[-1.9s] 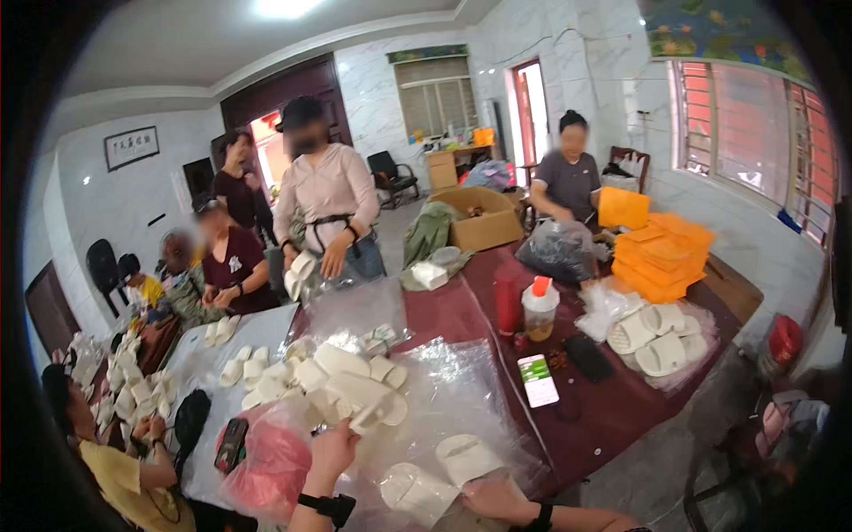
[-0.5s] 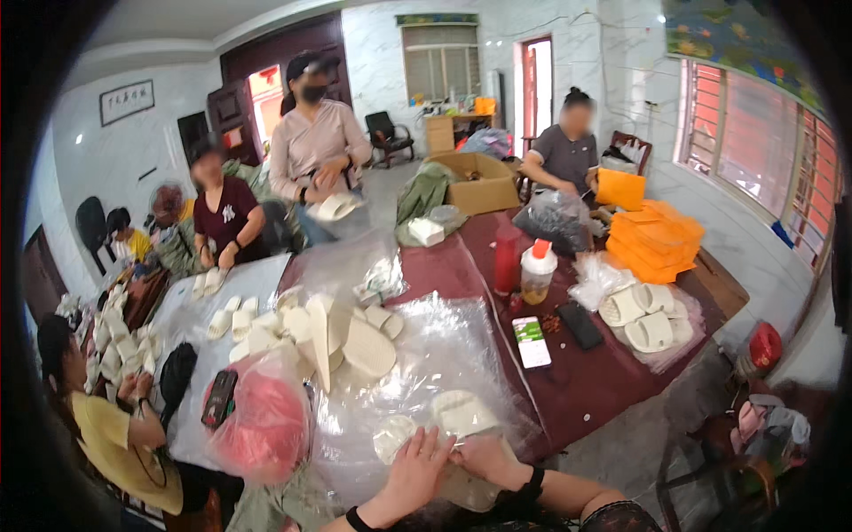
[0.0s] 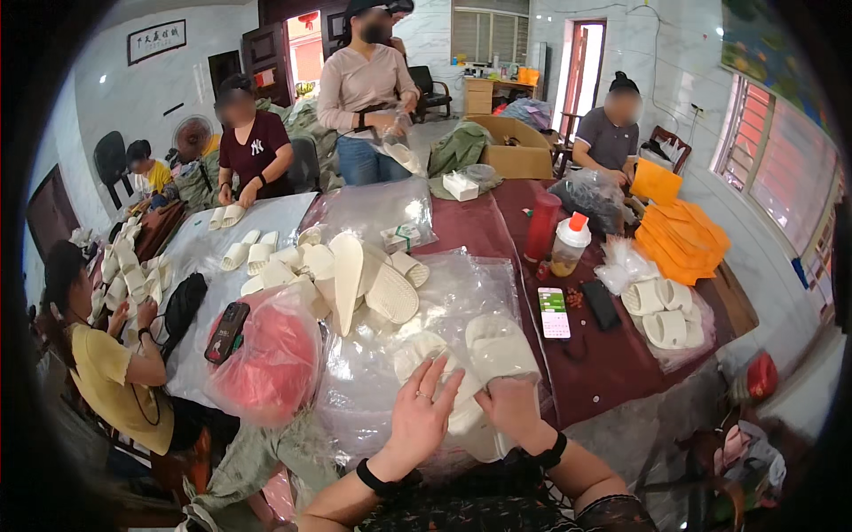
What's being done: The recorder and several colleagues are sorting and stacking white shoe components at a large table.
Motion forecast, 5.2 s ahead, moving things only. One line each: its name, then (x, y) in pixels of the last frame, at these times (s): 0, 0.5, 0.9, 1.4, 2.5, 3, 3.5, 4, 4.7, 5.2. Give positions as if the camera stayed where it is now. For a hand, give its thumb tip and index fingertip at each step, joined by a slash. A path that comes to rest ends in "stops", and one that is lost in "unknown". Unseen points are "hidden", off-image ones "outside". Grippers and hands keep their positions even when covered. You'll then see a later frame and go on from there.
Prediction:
pair of white slippers: (469, 375) (480, 374) (499, 375) (458, 373) (422, 384) (433, 369) (432, 356) (426, 356) stops
clear plastic bag: (459, 352) (465, 351) (479, 342) (451, 351) (429, 364) (439, 360) (438, 351) (432, 353) stops
left hand: (448, 400)/(464, 373) (425, 395)/(440, 366) (446, 439)/(459, 406) (403, 404)/(394, 380) (383, 388)/(412, 380) (413, 421)/(392, 392) (404, 428)/(398, 400) (401, 415)/(386, 384) (393, 410)/(395, 386) (401, 405)/(389, 376)
right hand: (474, 395)/(488, 397) (482, 386)/(498, 386) (506, 399)/(521, 396) (468, 376)/(478, 385) (435, 381)/(449, 387) (440, 367)/(454, 379) (444, 355)/(455, 364) (433, 355)/(445, 363) (428, 352)/(439, 346) (438, 426)/(442, 373)

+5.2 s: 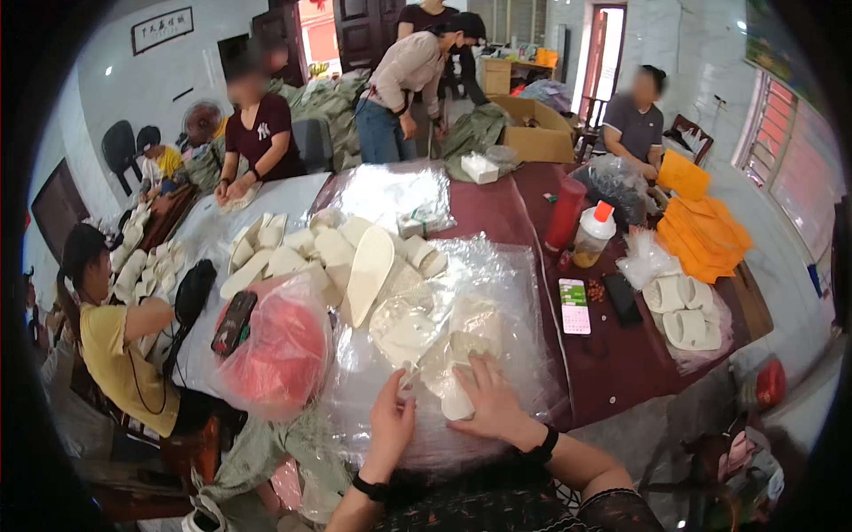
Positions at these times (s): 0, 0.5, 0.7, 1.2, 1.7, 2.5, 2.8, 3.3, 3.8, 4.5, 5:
pair of white slippers: (439, 348) (435, 338) (438, 336) (438, 334) (436, 334) (425, 356) (428, 360) (434, 369) (429, 372) (435, 361) (435, 363)
clear plastic bag: (446, 352) (442, 349) (444, 347) (443, 342) (442, 339) (428, 364) (435, 372) (437, 375) (429, 374) (436, 368) (436, 369)
left hand: (413, 401)/(402, 370) (411, 395)/(391, 367) (423, 399)/(399, 373) (454, 395)/(448, 364) (458, 391)/(456, 362) (424, 421)/(421, 393) (419, 427)/(415, 399) (393, 417)/(375, 389) (377, 406)/(368, 382) (429, 422)/(384, 382) (438, 437)/(388, 386)
right hand: (450, 423)/(457, 368) (477, 407)/(483, 366) (477, 401)/(486, 364) (464, 396)/(479, 362) (459, 394)/(474, 363) (470, 421)/(470, 397) (501, 414)/(500, 391) (506, 396)/(506, 367) (469, 445)/(483, 377) (477, 407)/(488, 371) (483, 414)/(493, 381)

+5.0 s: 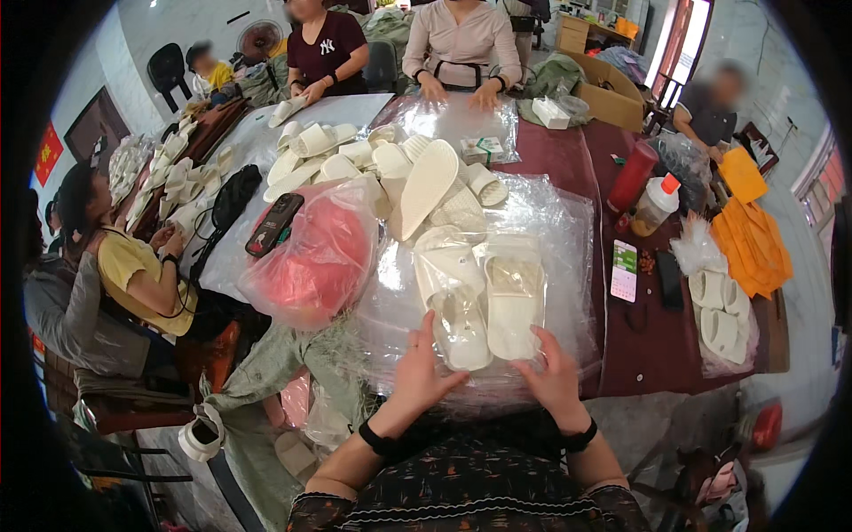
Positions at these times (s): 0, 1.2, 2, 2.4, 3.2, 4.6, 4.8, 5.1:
pair of white slippers: (479, 295) (480, 287) (469, 289) (475, 292) (427, 270) hidden hidden hidden
clear plastic bag: (479, 302) (481, 296) (467, 293) (474, 297) (428, 284) hidden hidden hidden
left hand: (464, 374)/(426, 310) (443, 373)/(416, 320) (400, 324)/(396, 305) (414, 312)/(426, 308) (407, 380)/(397, 338) (321, 398)/(313, 380) (326, 400)/(305, 384) (320, 382)/(321, 376)
right hand: (516, 359)/(534, 326) (518, 369)/(540, 335) (503, 336)/(526, 320) (518, 336)/(514, 329) (522, 364)/(521, 325) unknown

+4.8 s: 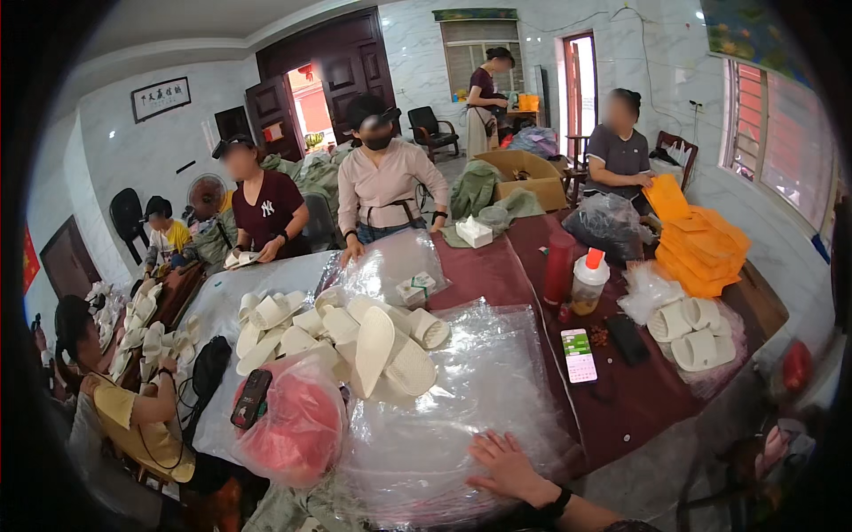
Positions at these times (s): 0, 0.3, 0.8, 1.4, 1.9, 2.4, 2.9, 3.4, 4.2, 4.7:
left hand: outside/(312, 531) (321, 528)/(321, 523) outside outside outside outside unknown
right hand: (467, 481)/(471, 448) (466, 482)/(470, 450) (471, 478)/(473, 446) (473, 476)/(476, 445) (472, 477)/(476, 445) (469, 478)/(472, 445) (471, 478)/(474, 447) (478, 476)/(478, 443) (393, 311)/(394, 316) (400, 289)/(399, 289)

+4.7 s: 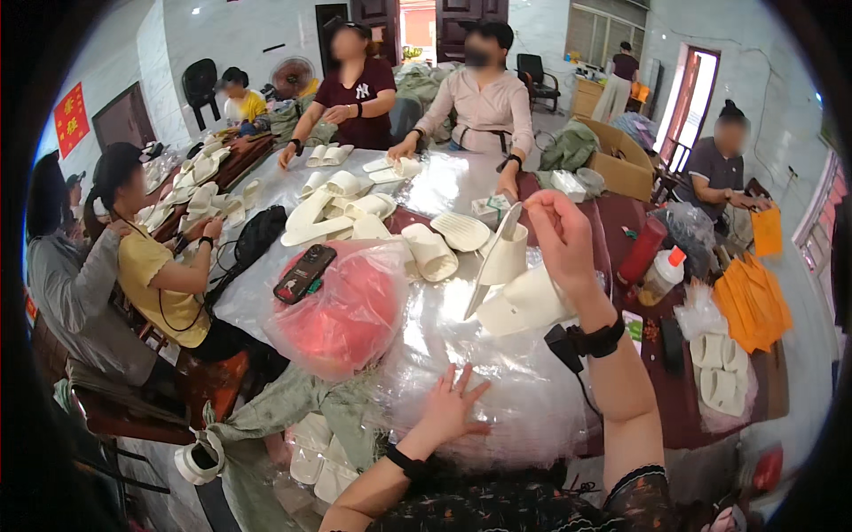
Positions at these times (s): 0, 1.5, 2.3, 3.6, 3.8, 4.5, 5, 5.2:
pair of white slippers: (511, 282) (477, 323) (475, 315) (516, 362) (549, 350) (570, 405) (562, 418) (559, 419)
clear plastic bag: (486, 359) (486, 359) (486, 359) (486, 359) (486, 359) (501, 350) (511, 339) (523, 341)
left hand: (488, 429)/(489, 383) (486, 429)/(482, 383) (488, 428)/(486, 382) (482, 431)/(476, 384) (483, 429)/(483, 384) (502, 419)/(511, 391) (467, 399)/(474, 385) (464, 412)/(477, 393)
right hand: (532, 207)/(528, 207) (488, 323)/(510, 314) (483, 311)/(491, 309) (512, 357)/(527, 364) (550, 342)/(559, 351) (571, 413)/(571, 407) (541, 410)/(546, 417) (539, 408)/(544, 414)

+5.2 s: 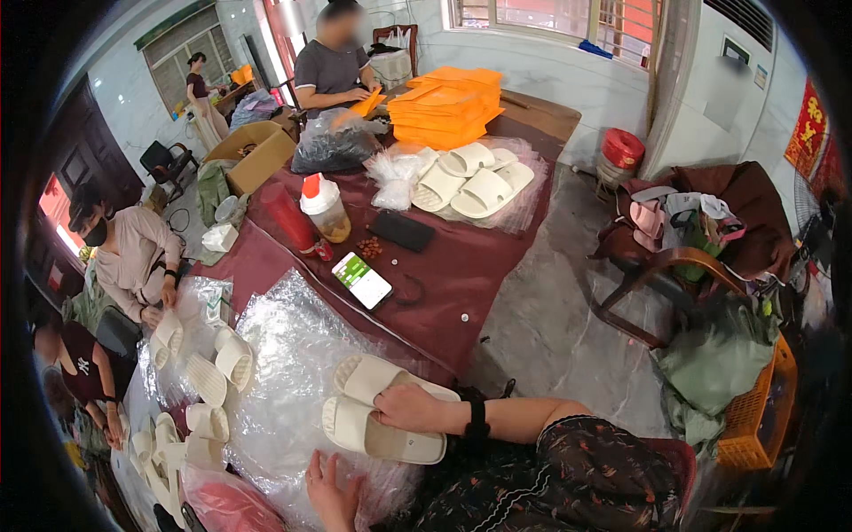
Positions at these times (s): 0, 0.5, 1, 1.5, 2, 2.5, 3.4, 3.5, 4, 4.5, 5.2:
pair of white slippers: (386, 411) (396, 380) (366, 426) (327, 436) (281, 420) (284, 427) (284, 427) (284, 427) (284, 427) (292, 427) (294, 419)
clear plastic bag: (313, 386) (304, 425) (295, 430) (287, 438) (288, 434) (315, 421) (300, 422) (296, 422) (289, 419) (299, 425) (300, 418)
left hand: (353, 478)/(338, 459) (313, 458)/(313, 452) (309, 450)/(309, 443) (371, 460)/(365, 445) (376, 495)/(370, 484) (326, 505)/(329, 508) (322, 513)/(324, 507) (308, 514)/(310, 509) (296, 503)/(305, 511) (331, 482)/(291, 488) (328, 457)/(308, 449)
right hand: (373, 415)/(386, 409) (401, 363)/(397, 362) (379, 423)/(396, 409) (353, 441)/(346, 429) (284, 429)/(280, 410) (434, 437)/(434, 445) (364, 393)/(371, 392) (354, 385)/(361, 385) (347, 389)/(352, 373) (357, 453)/(330, 438) (352, 444)/(337, 414)

